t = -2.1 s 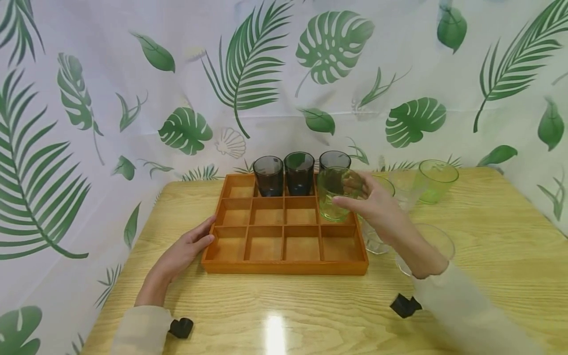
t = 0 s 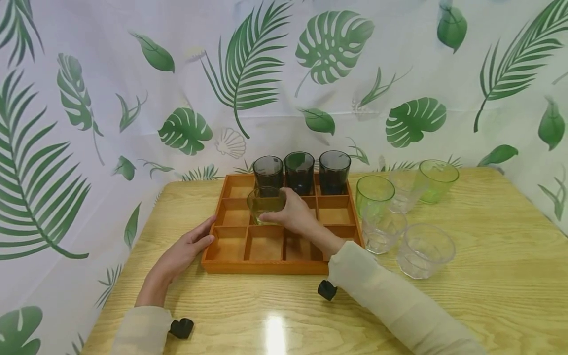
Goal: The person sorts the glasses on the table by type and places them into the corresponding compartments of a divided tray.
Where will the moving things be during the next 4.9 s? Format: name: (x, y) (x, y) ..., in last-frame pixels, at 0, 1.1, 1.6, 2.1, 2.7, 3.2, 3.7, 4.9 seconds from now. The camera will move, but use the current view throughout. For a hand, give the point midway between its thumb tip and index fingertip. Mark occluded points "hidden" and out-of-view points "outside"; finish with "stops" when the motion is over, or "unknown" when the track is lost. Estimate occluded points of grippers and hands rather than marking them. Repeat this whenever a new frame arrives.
green translucent glass: (435, 181) (435, 181) (435, 181) (435, 181) (435, 181) (435, 180) (434, 181) (450, 186)
right hand: (281, 200) (329, 198) (398, 189) (453, 186) (453, 183) (443, 178) (435, 174) (454, 178)

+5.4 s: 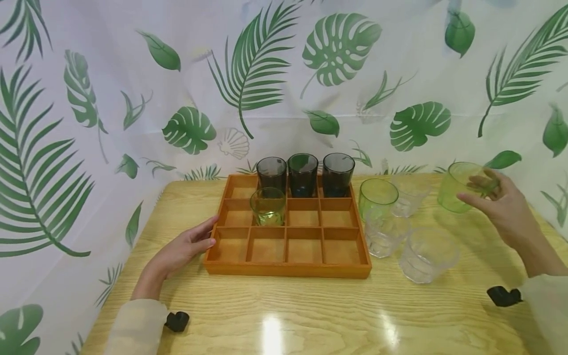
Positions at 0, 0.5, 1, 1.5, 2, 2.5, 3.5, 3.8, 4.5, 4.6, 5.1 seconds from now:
green translucent glass: (461, 187) (468, 180) (454, 180) (427, 177) (393, 177) (351, 182) (310, 192) (309, 200) (305, 207) stops
right hand: (465, 179) (474, 172) (460, 170) (432, 168) (400, 167) (360, 172) (321, 183) (318, 189) (316, 203) (316, 202) (343, 193)

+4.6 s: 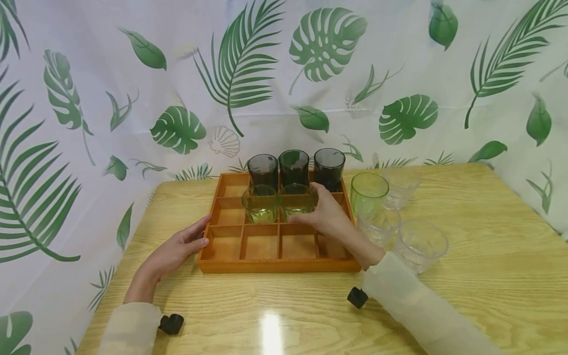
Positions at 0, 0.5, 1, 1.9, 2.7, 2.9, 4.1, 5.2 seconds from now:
green translucent glass: (368, 193) (368, 193) (368, 193) (368, 193) (368, 192) (367, 192) (367, 185) (385, 168)
right hand: (308, 197) (334, 187) (382, 182) (387, 188) (372, 184) (371, 184) (367, 175) (385, 155)

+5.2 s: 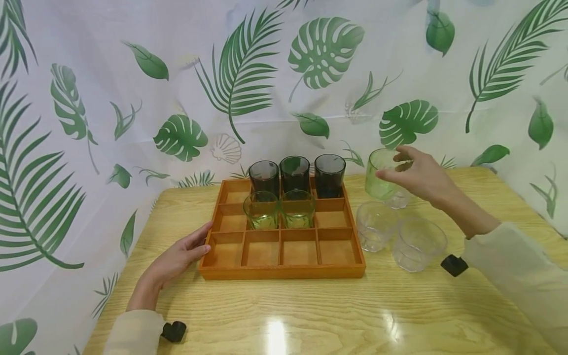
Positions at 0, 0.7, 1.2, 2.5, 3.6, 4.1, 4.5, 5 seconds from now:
green translucent glass: (384, 174) (357, 178) (337, 189) (332, 207) stops
right hand: (386, 161) (359, 165) (341, 177) (340, 196) (401, 187) (418, 207) (420, 223) (419, 229)

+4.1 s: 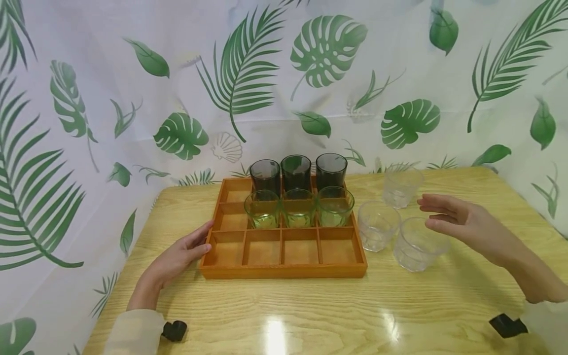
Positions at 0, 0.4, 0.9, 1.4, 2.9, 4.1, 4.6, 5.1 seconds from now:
clear faceted glass: (420, 244) (420, 244) (421, 244) (421, 244) (434, 218) (366, 220) (333, 226) (303, 226)
right hand: (420, 207) (422, 223) (420, 229) (421, 230) (435, 200) (368, 203) (338, 211) (309, 212)

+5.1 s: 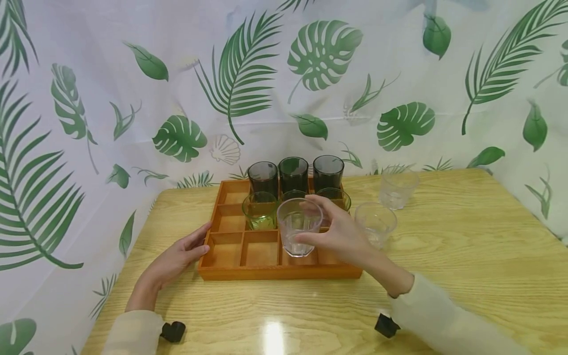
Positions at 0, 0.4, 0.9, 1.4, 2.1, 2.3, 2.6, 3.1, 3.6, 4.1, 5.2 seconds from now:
clear faceted glass: (300, 227) (279, 229) (260, 231) (260, 238) (259, 245) stops
right hand: (306, 214) (287, 216) (269, 220) (270, 227) (279, 230) (288, 228) (308, 221) (344, 209) (381, 201) (396, 201) (381, 213)

